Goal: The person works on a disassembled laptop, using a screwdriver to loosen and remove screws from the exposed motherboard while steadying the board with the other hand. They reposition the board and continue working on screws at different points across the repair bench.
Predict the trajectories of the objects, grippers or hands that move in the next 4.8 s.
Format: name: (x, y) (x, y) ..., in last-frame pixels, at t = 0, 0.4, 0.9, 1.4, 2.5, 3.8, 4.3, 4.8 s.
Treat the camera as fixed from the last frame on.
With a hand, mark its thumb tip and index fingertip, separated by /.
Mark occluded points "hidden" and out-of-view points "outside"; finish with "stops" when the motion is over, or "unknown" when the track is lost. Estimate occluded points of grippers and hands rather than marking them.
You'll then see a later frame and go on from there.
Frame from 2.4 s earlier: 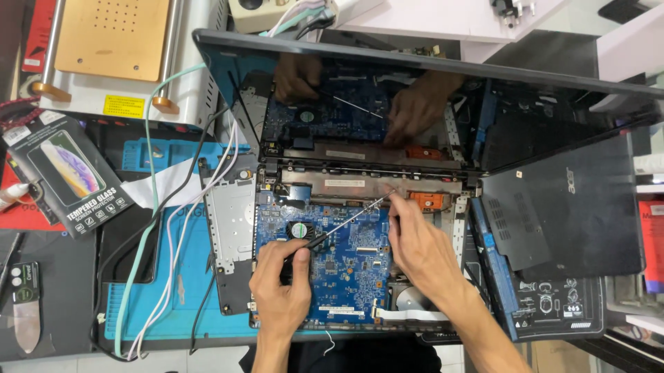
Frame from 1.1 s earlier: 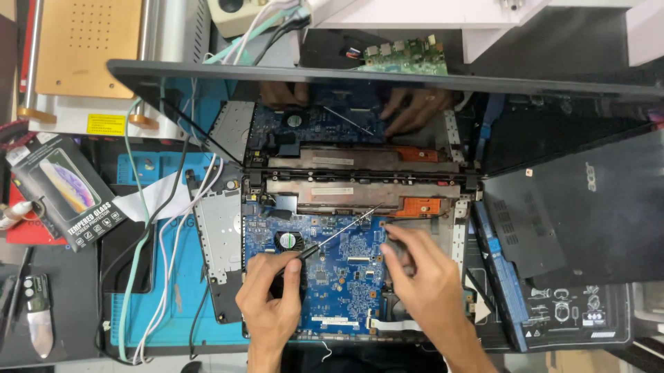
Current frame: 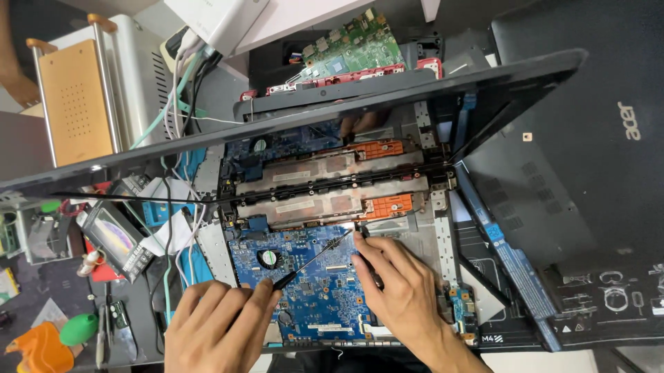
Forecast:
black-handled screwdriver: (292, 276) (318, 268) (324, 263) (327, 265) (317, 273) (331, 270) (325, 274) (280, 287)
left hand: (272, 293)/(265, 280) (311, 299)/(302, 285) (320, 299)/(308, 277) (303, 302)/(314, 271) (309, 310)/(304, 289) (310, 311)/(320, 280) (302, 311)/(308, 284) (250, 303)/(249, 296)

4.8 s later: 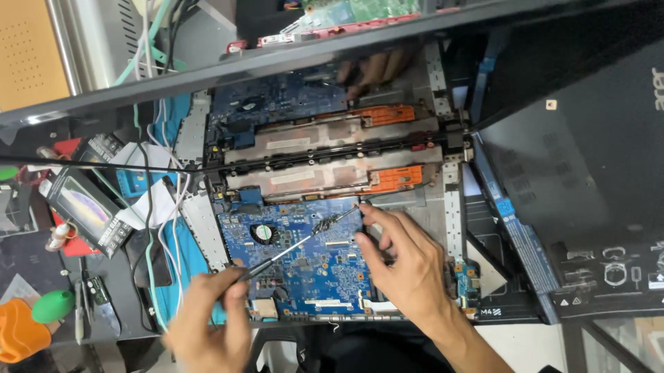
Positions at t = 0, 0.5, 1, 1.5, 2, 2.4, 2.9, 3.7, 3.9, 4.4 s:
black-handled screwdriver: (272, 261) (314, 259) (319, 260) (314, 256) (314, 255) (322, 246) (331, 236) (329, 255) (328, 255) (335, 259)
left hand: (238, 278)/(237, 271) (291, 266)/(288, 263) (300, 266)/(291, 263) (296, 264)/(290, 262) (296, 264)/(290, 262) (307, 258)/(300, 254) (314, 249)/(306, 247) (309, 261)/(301, 258) (309, 260)/(301, 258) (314, 265)/(305, 259)
right hand: (360, 237)/(364, 203) (389, 232)/(387, 221) (382, 239)/(370, 234) (409, 207)/(422, 186) (410, 196)/(411, 183) (410, 194)/(416, 182) (412, 192)/(419, 188) (422, 218)/(419, 214) (423, 216)/(420, 212) (400, 231)/(400, 227)

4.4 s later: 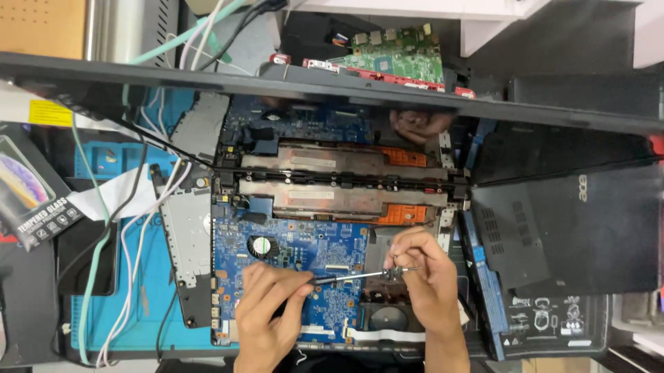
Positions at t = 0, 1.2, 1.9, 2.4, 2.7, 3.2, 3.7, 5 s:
black-handled screwdriver: (335, 279) (304, 291) (329, 271) (360, 268) (373, 263) (373, 269) (371, 269) (398, 248)
left hand: (311, 284)/(305, 276) (281, 306)/(270, 290) (313, 296)/(303, 282) (336, 292)/(354, 277) (352, 298)/(373, 273) (382, 303)/(375, 285) (352, 296)/(349, 278) (382, 307)/(393, 260)
right hand: (397, 257)/(397, 254) (390, 255)/(393, 253) (363, 256)/(374, 242) (360, 254)/(371, 237) (360, 251)/(370, 234) (357, 258)/(369, 230) (356, 259)/(368, 225) (361, 257)/(374, 224)

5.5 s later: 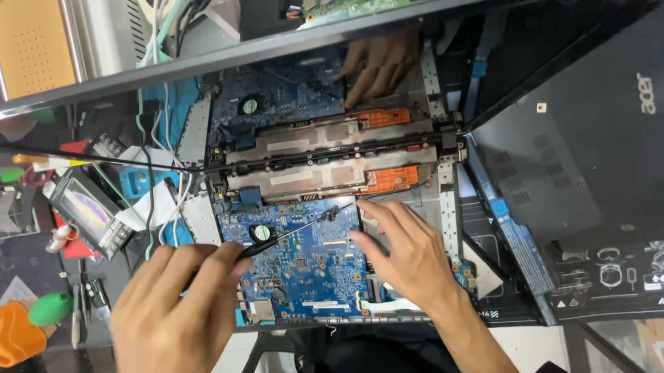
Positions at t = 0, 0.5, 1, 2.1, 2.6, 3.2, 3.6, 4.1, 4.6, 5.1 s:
black-handled screwdriver: (272, 241) (278, 247) (288, 248) (295, 256) (306, 256) stops
left hand: (240, 263)/(231, 245) (258, 269)/(248, 249) (257, 272)/(254, 253) (277, 264)/(278, 261) (283, 261)/(283, 258) (290, 262)/(283, 256) stops
right hand: (354, 236)/(362, 203) (355, 239)/(357, 202) (359, 236)/(360, 196) (363, 225)/(362, 199) (375, 229)/(371, 218) (364, 236)/(357, 222) (359, 245)/(360, 228) (364, 243)/(361, 233) (361, 244)/(361, 231) (358, 244)/(359, 230)

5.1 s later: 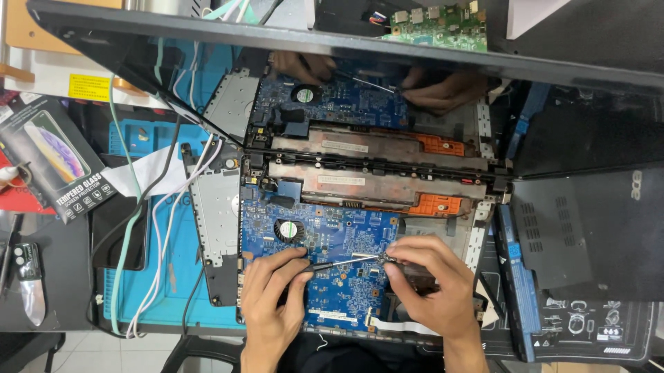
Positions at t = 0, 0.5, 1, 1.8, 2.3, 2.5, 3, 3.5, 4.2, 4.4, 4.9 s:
black-handled screwdriver: (329, 265) (329, 264) (328, 264) (331, 266) (330, 265) (330, 264) (328, 265) (328, 268) (308, 282) stops
left hand: (307, 271)/(303, 262) (306, 269)/(302, 261) (305, 269)/(301, 261) (308, 272)/(304, 262) (305, 271)/(303, 262) (303, 271)/(301, 262) (303, 270)/(301, 262) (303, 274)/(301, 265) (283, 293)/(280, 282) (282, 294)/(278, 282) (280, 303)/(278, 283)
right hand: (386, 264)/(394, 251) (385, 261)/(388, 250) (385, 260)/(386, 249) (378, 269)/(383, 260) (378, 267)/(384, 255) (377, 267)/(382, 249) (377, 265)/(381, 252) (391, 255)/(391, 250) (398, 250)/(402, 245) (393, 251)/(398, 245) (388, 249)/(390, 246)

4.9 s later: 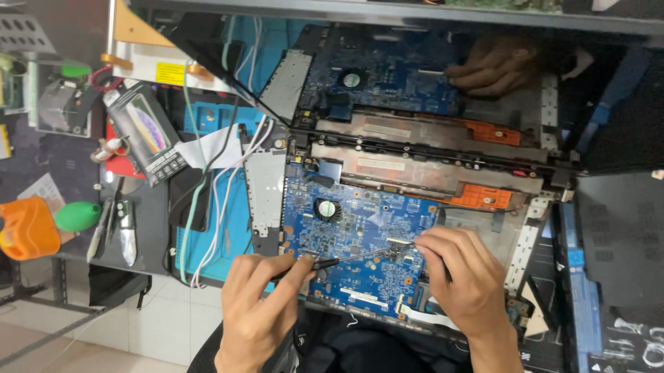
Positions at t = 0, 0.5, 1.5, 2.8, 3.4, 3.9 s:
black-handled screwdriver: (334, 262) (291, 252) (228, 225) (253, 205) (260, 203) (260, 203)
left hand: (309, 277)/(307, 256) (270, 266)/(261, 250) (208, 249)/(200, 228) (248, 241)/(221, 211) (233, 255)/(241, 216) (231, 255)/(238, 214)
right hand: (423, 243)/(425, 240) (384, 258)/(388, 224) (311, 253)/(310, 209) (316, 253)/(310, 206) (310, 256)/(308, 202) (310, 256)/(306, 203)

